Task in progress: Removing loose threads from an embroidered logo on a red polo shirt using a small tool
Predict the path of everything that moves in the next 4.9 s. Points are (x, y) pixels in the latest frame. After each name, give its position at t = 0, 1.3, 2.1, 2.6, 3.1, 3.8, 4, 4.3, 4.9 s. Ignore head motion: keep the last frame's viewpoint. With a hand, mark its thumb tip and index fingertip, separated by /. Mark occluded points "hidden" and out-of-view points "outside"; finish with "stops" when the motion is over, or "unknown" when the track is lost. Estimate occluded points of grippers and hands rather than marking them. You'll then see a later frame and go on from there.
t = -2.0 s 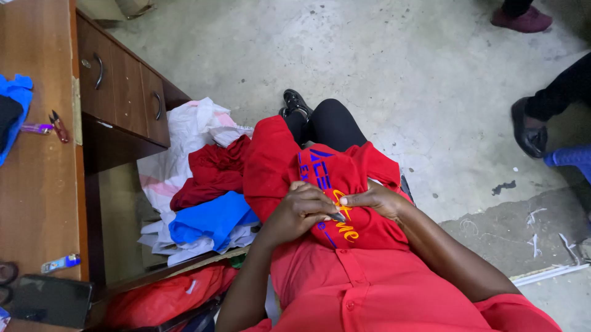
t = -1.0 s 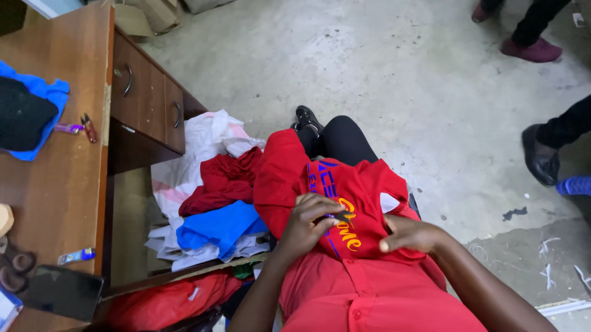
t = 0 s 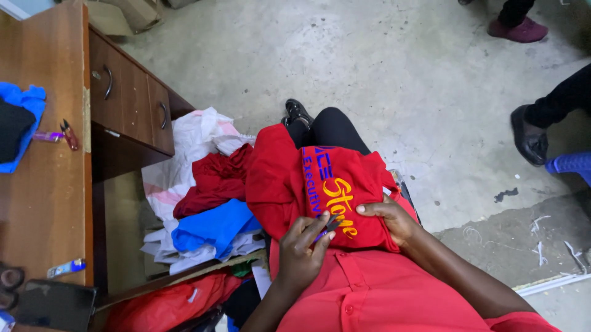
purple-handled thread snips: (326, 231) (333, 227) (339, 237) (338, 237) (339, 230) (336, 233) (318, 235) stops
left hand: (330, 232)/(327, 212) (333, 231)/(332, 215) (342, 240)/(340, 220) (341, 240)/(339, 221) (337, 235)/(337, 222) (339, 236)/(338, 220) (324, 237)/(322, 219) (319, 241)/(317, 222) (325, 239)/(317, 220)
right hand: (357, 211)/(344, 194) (355, 214)/(345, 196) (363, 199)/(353, 192) (363, 200)/(354, 191) (363, 202)/(353, 193) (352, 221)/(335, 204) (362, 211)/(339, 206) (363, 206)/(344, 207) (367, 210)/(346, 204)

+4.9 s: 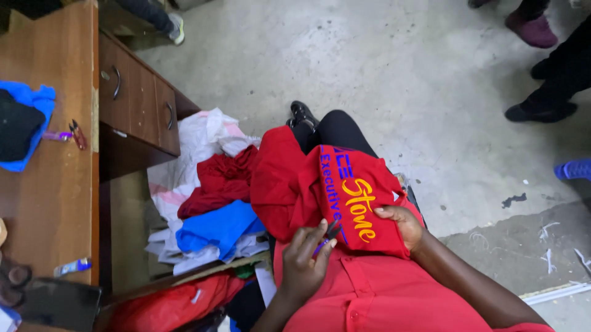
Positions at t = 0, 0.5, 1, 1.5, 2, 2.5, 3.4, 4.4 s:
left hand: (332, 241)/(325, 222) (325, 239)/(320, 225) (325, 237)/(325, 224) (324, 241)/(323, 225) (320, 246)/(321, 230) stops
right hand: (375, 212)/(353, 206) (375, 213)/(354, 207) (375, 215)/(354, 207) (375, 229)/(353, 214) (374, 234)/(351, 219) (374, 236)/(354, 219) (377, 241)/(357, 217) (376, 241)/(353, 219)

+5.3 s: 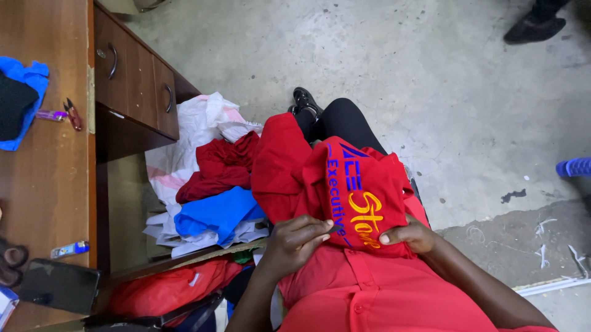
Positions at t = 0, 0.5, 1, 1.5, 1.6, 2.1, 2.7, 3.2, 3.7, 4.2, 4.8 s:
purple-handled thread snips: (330, 231) (349, 236) (334, 238) (335, 237) (335, 237) (336, 235) (336, 232) (329, 231) (329, 233) (329, 232) (332, 226)
left hand: (329, 236)/(331, 226) (354, 240)/(355, 224) (338, 242)/(337, 221) (338, 242)/(340, 220) (338, 241)/(340, 219) (341, 239)/(339, 218) (336, 237)/(336, 220) (333, 234)/(330, 214) (332, 237)/(331, 217) (332, 236)/(331, 215) (332, 230)/(334, 218)
right hand: (381, 240)/(358, 212) (390, 210)/(367, 203) (393, 219)/(362, 211) (392, 219)/(360, 206) (393, 220)/(360, 211) (392, 221)/(362, 208) (390, 221)/(363, 216) (387, 234)/(362, 219) (390, 240)/(357, 217) (387, 241)/(357, 217) (385, 242)/(358, 221)

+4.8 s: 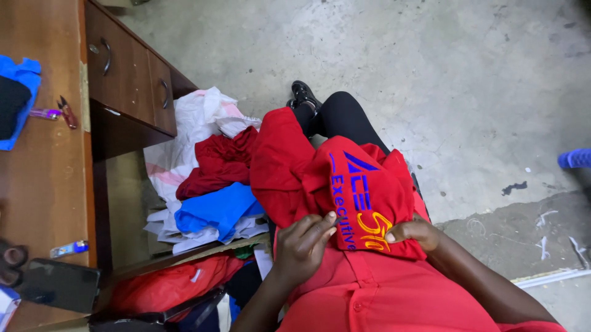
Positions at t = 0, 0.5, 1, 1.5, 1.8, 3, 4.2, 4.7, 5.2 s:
purple-handled thread snips: (331, 224) (331, 222) (345, 232) (321, 228) (324, 237) (325, 227) (323, 224) (321, 226) (323, 242)
left hand: (332, 228)/(334, 215) (329, 226)/(328, 212) (351, 236)/(350, 217) (327, 230)/(326, 208) (331, 238)/(330, 216) (326, 232)/(326, 220) (324, 229)/(323, 216) (323, 231)/(321, 214) (330, 244)/(328, 225)
right hand: (386, 239)/(358, 218) (388, 237)/(359, 219) (396, 207)/(359, 204) (389, 220)/(351, 201) (387, 217)/(350, 198) (392, 216)/(363, 199) (391, 219)/(362, 198) (391, 218)/(361, 197) (391, 216)/(362, 194)

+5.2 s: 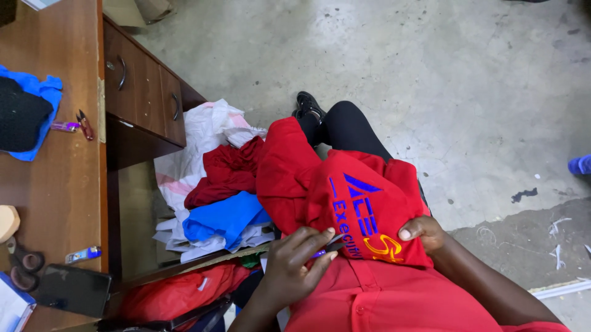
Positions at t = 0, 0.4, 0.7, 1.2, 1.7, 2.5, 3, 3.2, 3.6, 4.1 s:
purple-handled thread snips: (328, 249) (330, 243) (330, 244) (329, 241) (329, 244) (334, 238) (336, 238) (330, 241) (362, 235) (352, 239)
left hand: (335, 251)/(333, 232) (331, 250)/(334, 229) (330, 249)/(335, 228) (333, 246)/(333, 225) (331, 248)/(334, 228) (332, 244)/(332, 229) (332, 244)/(334, 232) (337, 245)/(334, 224) (372, 237)/(372, 215) (357, 244)/(366, 221)
right hand: (397, 224)/(367, 202) (405, 222)/(373, 199) (406, 218)/(374, 195) (410, 222)/(377, 198) (395, 220)/(356, 188) (402, 234)/(369, 216) (400, 236)/(371, 218) (391, 228)/(367, 214) (383, 173)/(354, 190) (405, 212)/(367, 200)

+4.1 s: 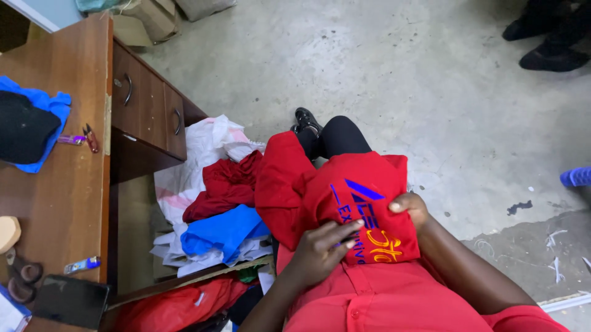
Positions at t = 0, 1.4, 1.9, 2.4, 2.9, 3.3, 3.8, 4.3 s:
purple-handled thread snips: (346, 239) (322, 222) (328, 217) (322, 240) (322, 242) (325, 241) (324, 236) (314, 236)
left hand: (351, 243)/(360, 221) (323, 226)/(322, 211) (327, 224)/(328, 210) (327, 243)/(326, 223) (327, 245)/(327, 225) (331, 245)/(330, 225) (327, 239)/(325, 225) (327, 236)/(324, 215)
right hand: (397, 213)/(361, 203) (386, 219)/(353, 204) (390, 208)/(355, 196) (386, 214)/(353, 206) (388, 217)/(354, 208) (388, 217)/(349, 210) (389, 215)/(353, 207) (377, 205)/(350, 202)

